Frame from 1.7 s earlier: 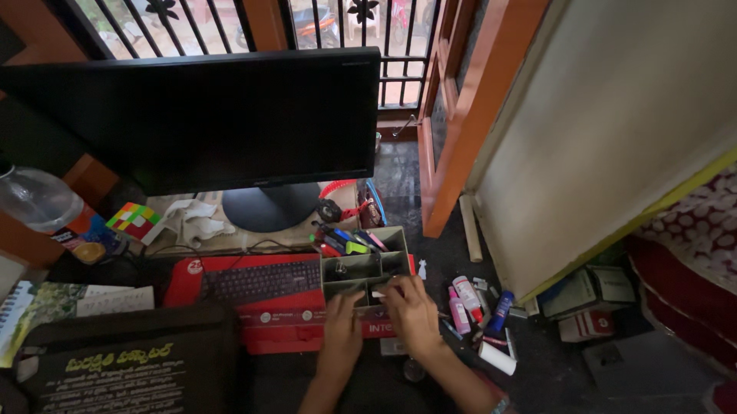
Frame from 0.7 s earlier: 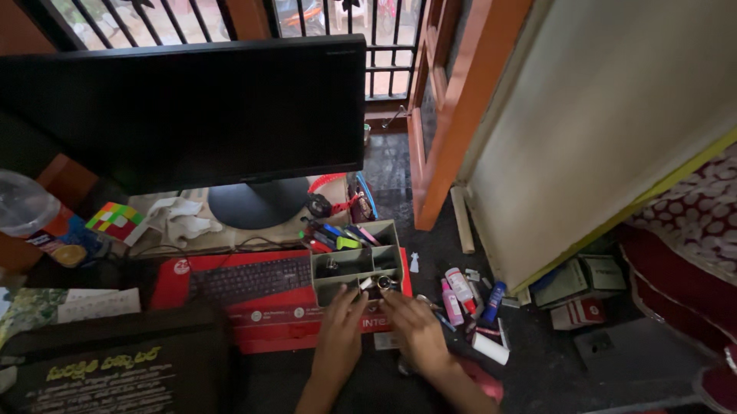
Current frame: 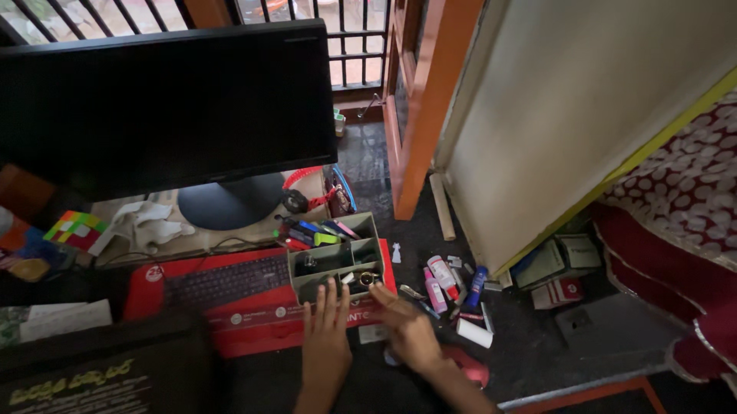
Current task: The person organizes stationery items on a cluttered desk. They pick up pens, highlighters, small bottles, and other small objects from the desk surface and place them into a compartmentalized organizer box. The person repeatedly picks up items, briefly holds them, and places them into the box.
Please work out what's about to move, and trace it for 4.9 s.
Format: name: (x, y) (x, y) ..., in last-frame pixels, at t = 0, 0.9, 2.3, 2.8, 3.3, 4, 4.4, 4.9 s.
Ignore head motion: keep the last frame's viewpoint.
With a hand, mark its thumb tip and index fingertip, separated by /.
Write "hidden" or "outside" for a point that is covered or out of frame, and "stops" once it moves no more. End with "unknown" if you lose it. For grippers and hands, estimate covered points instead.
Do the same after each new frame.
slim dark metal tool: (427, 308) hidden (461, 312) (459, 312) (402, 288) (364, 251) (361, 254) (348, 261)
small silver metal piece: hidden hidden (404, 316) (395, 314) (328, 304) (333, 297) stops
left hand: (336, 330)/(343, 287) (350, 323)/(352, 289) (405, 324)/(400, 313) (397, 327)/(395, 301) (327, 311)/(324, 297) (334, 302)/(332, 291) (331, 301)/(331, 289) (329, 299)/(328, 285)
right hand: (392, 326)/(374, 314) (431, 308)/(425, 295) (474, 319)/(475, 301) (464, 306)/(463, 290) (399, 295)/(394, 277) (371, 255)/(363, 246) (368, 253)/(361, 245) (353, 265)/(346, 256)

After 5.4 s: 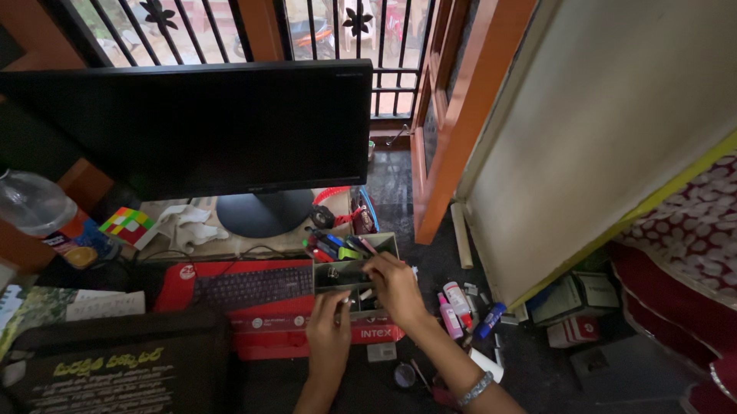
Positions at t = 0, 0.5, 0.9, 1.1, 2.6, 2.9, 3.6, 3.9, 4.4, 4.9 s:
right hand: (374, 276)/(367, 268) (382, 274)/(377, 264) (382, 300)/(375, 293) (378, 300)/(368, 288) (384, 276)/(381, 262) (386, 275)/(380, 265) (374, 289)/(367, 281) (378, 286)/(367, 266) (383, 284)/(373, 265) (364, 302)/(355, 292)

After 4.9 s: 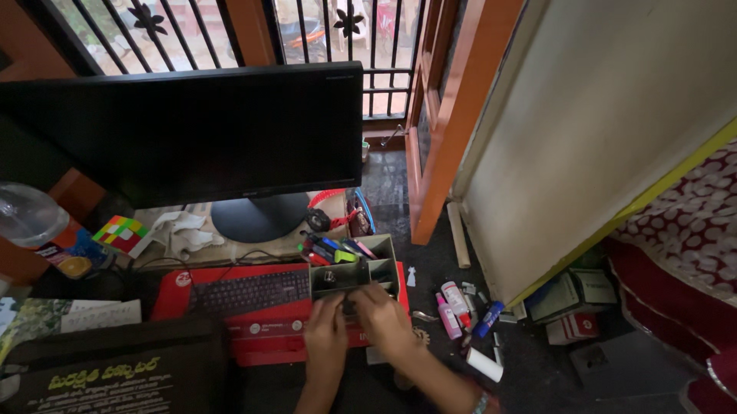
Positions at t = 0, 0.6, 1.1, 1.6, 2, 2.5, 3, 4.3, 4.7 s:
left hand: (338, 311)/(340, 295) (336, 306)/(336, 277) (331, 310)/(331, 280) (331, 314)/(334, 287) (342, 333)/(346, 306) (366, 357)/(360, 333) (369, 356)/(366, 329) (362, 358)/(365, 335) (357, 356)/(358, 335)
right hand: (361, 306)/(352, 296) (367, 286)/(360, 272) (348, 279)/(336, 269) (346, 294)/(331, 264) (365, 324)/(348, 297) (379, 346)/(361, 322) (391, 349)/(368, 329) (463, 281)/(457, 265) (376, 285)/(363, 269)

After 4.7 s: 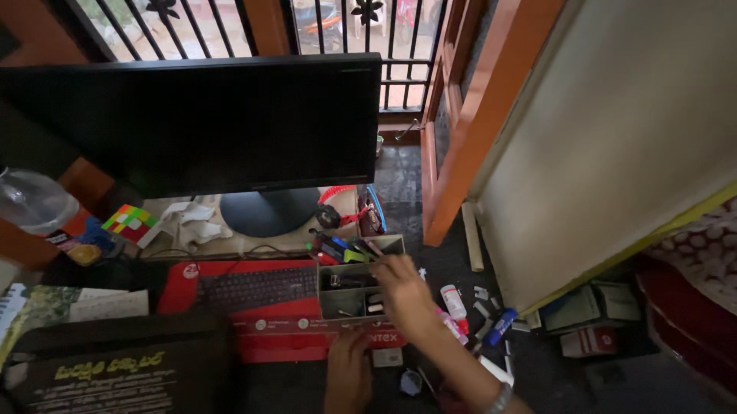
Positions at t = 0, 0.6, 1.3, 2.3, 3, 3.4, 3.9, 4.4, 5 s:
white glue bottle with red cap: (454, 305) (454, 305) (458, 297) (426, 298) (386, 302) (374, 273) (367, 274) stops
left hand: (364, 357)/(366, 336) (366, 354)/(368, 333) (365, 351)/(358, 324) (348, 350)/(341, 329) (346, 327)/(332, 307) (347, 325)/(340, 314) (338, 307)/(336, 299) (337, 307)/(334, 281) (360, 293)/(358, 264)
right hand: (387, 287)/(374, 271) (371, 293)/(371, 278) (454, 307)/(464, 290) (429, 305)/(437, 289) (392, 312)/(396, 289) (378, 285)/(384, 264) (367, 279)/(372, 251) (373, 273)/(373, 265) (372, 282)/(370, 267)

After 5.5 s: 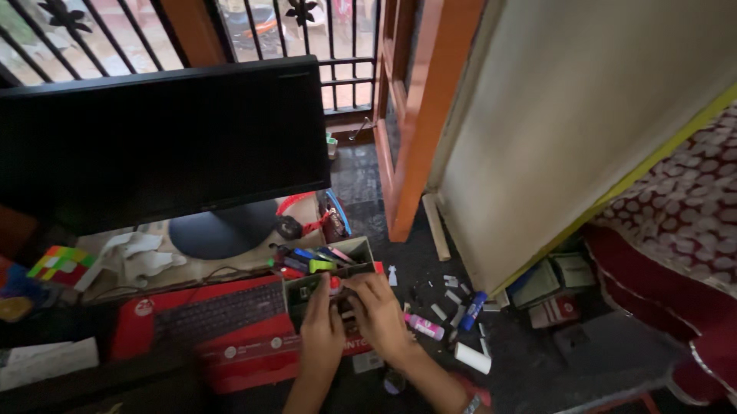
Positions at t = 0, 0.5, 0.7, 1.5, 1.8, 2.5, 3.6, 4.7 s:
small pink bottle: (424, 327) (412, 319) (414, 321) (398, 310) (380, 303) (328, 280) (308, 292) (309, 290)
left hand: (331, 307)/(323, 275) (332, 322)/(323, 282) (331, 322)/(324, 283) (325, 315)/(321, 282) (337, 313)/(339, 296) (304, 307)/(302, 288) (306, 301)/(298, 284) (310, 301)/(302, 281)
right hand: (355, 300)/(347, 281) (418, 313)/(421, 298) (416, 322)/(422, 310) (403, 312)/(394, 297) (384, 303)/(373, 291) (335, 283)/(333, 264) (321, 301)/(309, 282) (345, 315)/(310, 287)

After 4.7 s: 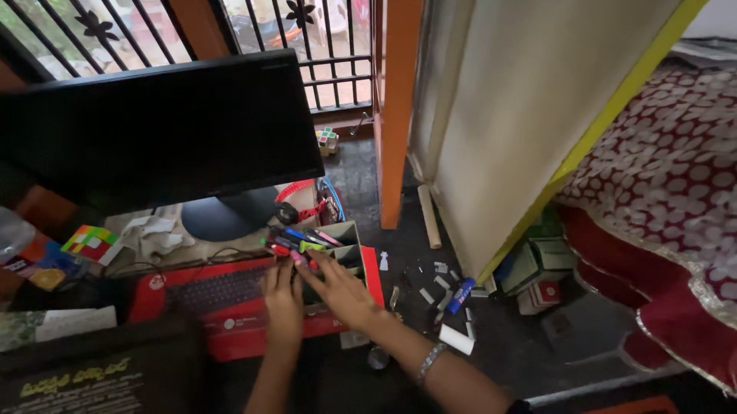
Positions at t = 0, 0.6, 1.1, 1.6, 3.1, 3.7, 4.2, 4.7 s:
left hand: (298, 276)/(291, 258) (302, 288)/(290, 263) (321, 312)/(313, 295) (312, 335)/(313, 329) (317, 313)/(318, 306) (312, 312)/(315, 298) (315, 305)/(312, 294) (320, 306)/(319, 292)
right hand: (329, 290)/(296, 262) (332, 297)/(302, 264) (328, 301)/(299, 261) (322, 330)/(295, 285) (323, 304)/(299, 271) (317, 303)/(299, 268) (335, 308)/(315, 280) (344, 309)/(319, 284)

